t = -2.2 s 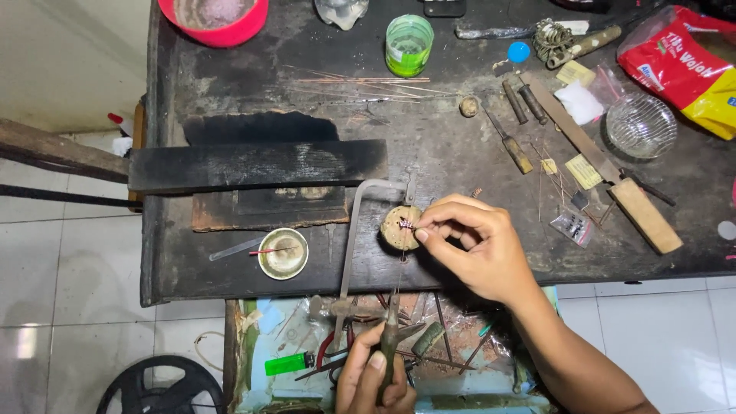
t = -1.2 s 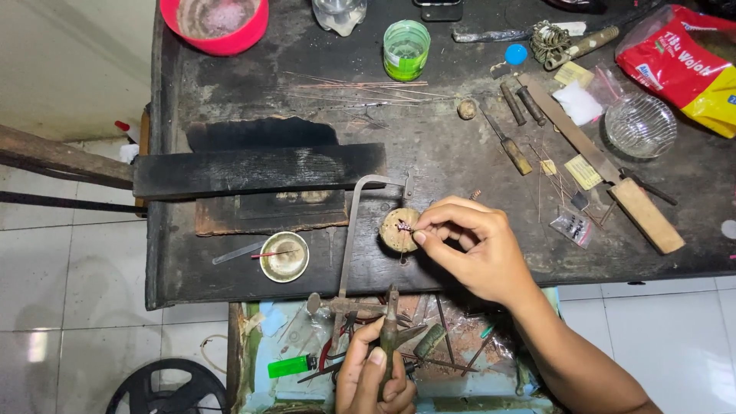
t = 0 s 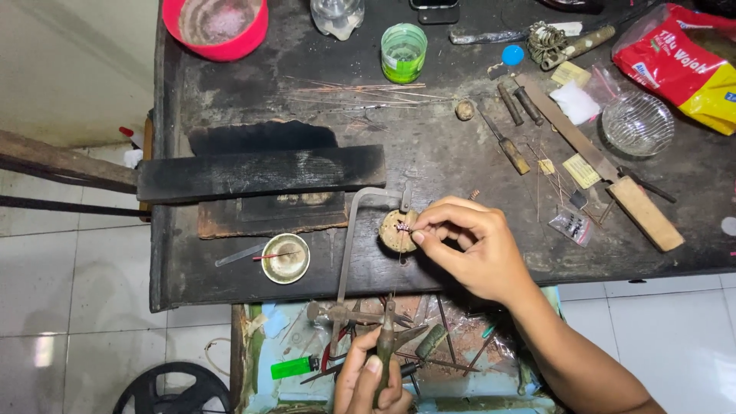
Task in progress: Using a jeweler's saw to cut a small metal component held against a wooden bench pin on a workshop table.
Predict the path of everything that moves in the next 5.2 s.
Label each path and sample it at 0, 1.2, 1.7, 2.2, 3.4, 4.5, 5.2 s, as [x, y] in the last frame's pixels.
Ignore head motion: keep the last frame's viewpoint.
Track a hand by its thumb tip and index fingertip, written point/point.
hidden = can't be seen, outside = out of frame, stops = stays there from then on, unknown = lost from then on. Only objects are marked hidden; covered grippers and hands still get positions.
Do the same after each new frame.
jeweler's saw: [342, 297] [343, 296] [325, 316] [334, 301] [328, 306] [333, 303] [338, 303]
small curved ridged metal piece: [405, 229] [405, 227] [407, 228] [443, 242] [478, 298] [475, 294] [469, 257]
left hand: [376, 358]/[392, 334] [380, 356]/[391, 331] [366, 376]/[363, 345] [373, 345]/[366, 319] stops
right hand: [415, 235]/[416, 233] [415, 234]/[414, 232] [418, 236]/[414, 231] [452, 257]/[457, 234] [481, 312]/[509, 289] [476, 312]/[517, 289] [471, 278]/[474, 256]

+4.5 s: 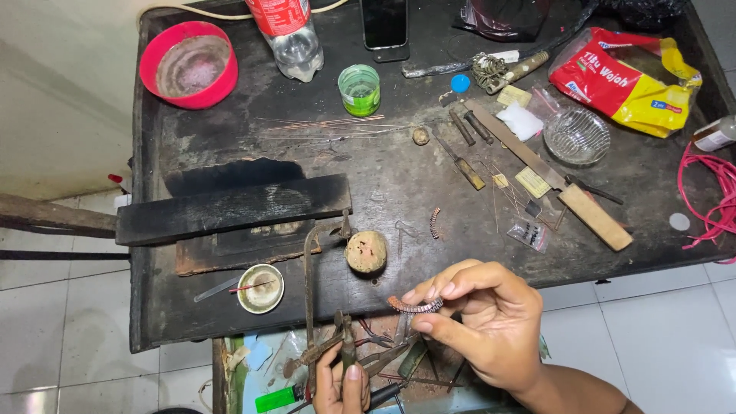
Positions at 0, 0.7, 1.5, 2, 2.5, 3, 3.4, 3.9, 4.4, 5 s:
jeweler's saw: [311, 331] [315, 331] [391, 319] [394, 315] [393, 314] [391, 309] [392, 307] [393, 302] [395, 300] [400, 295]
small curved ridged metal piece: [415, 308] [412, 274] [361, 253] stops
left hand: [353, 365]/[344, 343] [353, 369]/[344, 345] [356, 367]/[347, 338] [360, 362]/[351, 332] [359, 364]/[354, 333] [358, 360]/[351, 326] [362, 359]/[355, 324] [363, 357]/[355, 321] [363, 355]/[355, 318] [364, 350]/[356, 313]
right hand: [418, 325]/[450, 300] [415, 294]/[414, 273] [368, 262]/[364, 254] stops

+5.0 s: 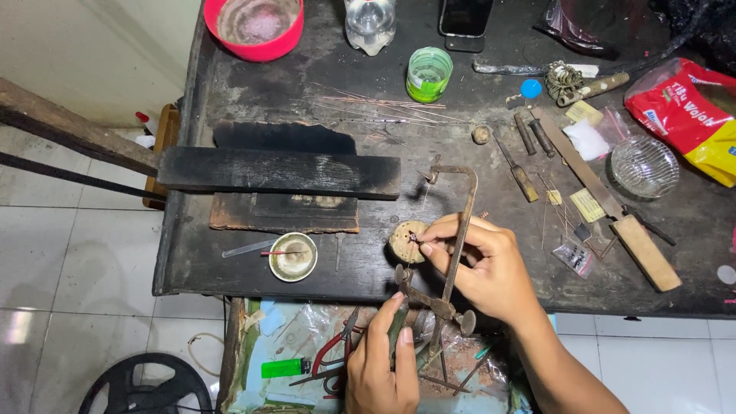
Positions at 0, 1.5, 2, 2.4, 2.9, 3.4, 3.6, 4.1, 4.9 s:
jeweler's saw: [449, 286] [444, 323] [443, 323] [445, 321] [444, 323] [444, 322] [448, 309] [445, 321] [449, 314]
left hand: [403, 333]/[398, 295] [392, 359]/[390, 332] [393, 364]/[388, 336] [395, 366]/[389, 335] [393, 366]/[388, 335] [395, 366]/[389, 338] [399, 349]/[395, 320] [396, 365]/[389, 335] [396, 353]/[394, 327]

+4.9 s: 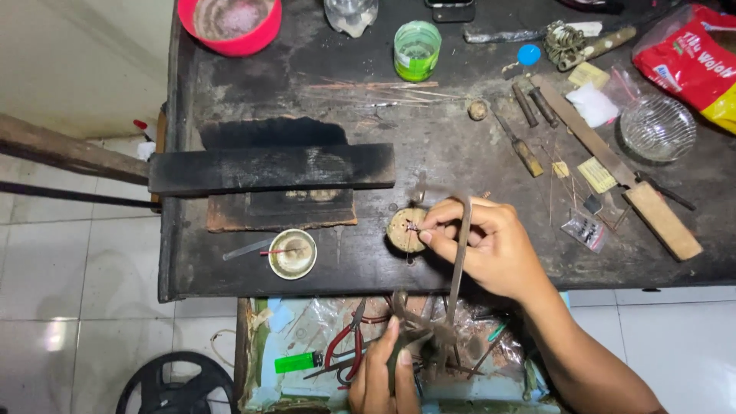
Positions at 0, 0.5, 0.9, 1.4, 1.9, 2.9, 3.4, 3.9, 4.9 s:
jeweler's saw: [451, 306] [431, 309] [398, 297] [361, 285] [353, 286] [353, 282] [349, 289] stops

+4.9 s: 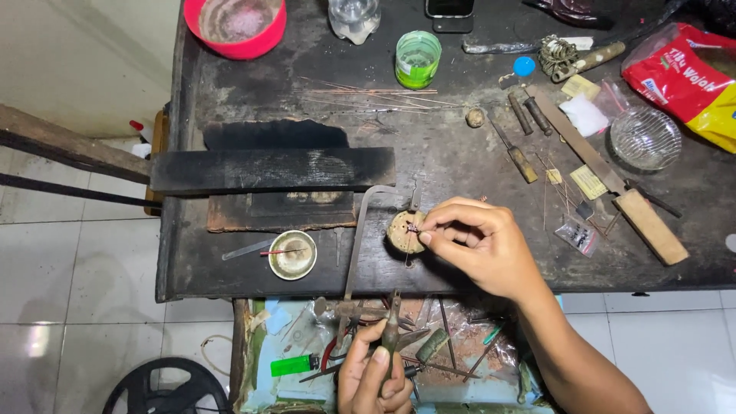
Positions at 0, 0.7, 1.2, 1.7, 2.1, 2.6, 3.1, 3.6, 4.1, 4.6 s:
jeweler's saw: [348, 292] [486, 381] [317, 309] [356, 298] [347, 296] [349, 291] [353, 292] [363, 296] [444, 304] [447, 297]
small curved ridged metal piece: [415, 229] [419, 230] [424, 227] [429, 237] [448, 251] [452, 263] [450, 265] [444, 240] [411, 234] [409, 235]
left hand: [385, 350]/[394, 325] [383, 361]/[397, 343] [349, 340]/[351, 323] [360, 342]/[354, 313] [360, 335]/[354, 312] [359, 335]/[353, 310] [363, 333]/[356, 311] [368, 339]/[353, 307] [389, 341]/[392, 312] [388, 337]/[392, 305]
right hand: [424, 239]/[422, 234] [428, 240]/[427, 234] [433, 234]/[434, 232] [441, 247]/[445, 240] [454, 260]/[458, 247] [449, 287]/[475, 259] [448, 291]/[477, 256] [448, 255]/[457, 232] [421, 243]/[421, 233] [420, 243]/[417, 236]

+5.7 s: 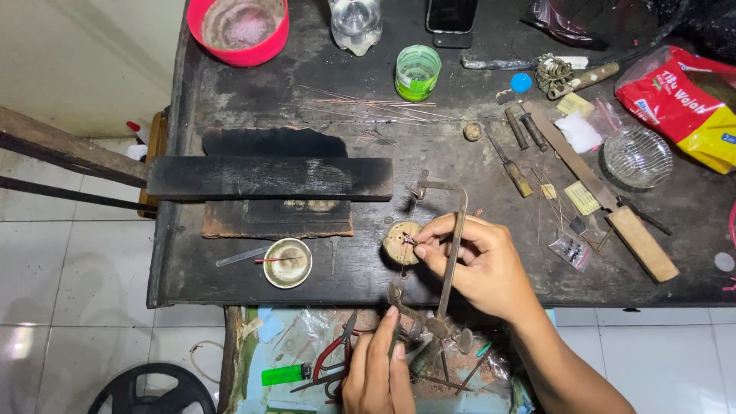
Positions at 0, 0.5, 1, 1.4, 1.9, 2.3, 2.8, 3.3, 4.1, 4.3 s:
jeweler's saw: [444, 299] [429, 315] [399, 317] [364, 308] [344, 301] [326, 315] [368, 339] [303, 334] [305, 324] [302, 326]
small curved ridged metal piece: [411, 240] [410, 240] [413, 241] [413, 239] [414, 240] [415, 240] [418, 239] [445, 238] [436, 236] [438, 233]
left hand: [393, 346]/[396, 311] [391, 364]/[389, 328] [388, 367]/[381, 329] [386, 360]/[377, 333] [382, 364]/[380, 329] [369, 378]/[370, 347] [328, 408]/[346, 377] [329, 361]/[330, 333] [317, 344]/[317, 320] [312, 346]/[314, 327]
right hand: [419, 250]/[420, 243] [418, 251]/[417, 244] [424, 249]/[421, 246] [421, 248]/[419, 245] [421, 247]/[419, 245] [424, 247]/[421, 244] [428, 256]/[422, 239] [450, 253]/[455, 223] [440, 258]/[443, 229] [439, 253]/[440, 226]

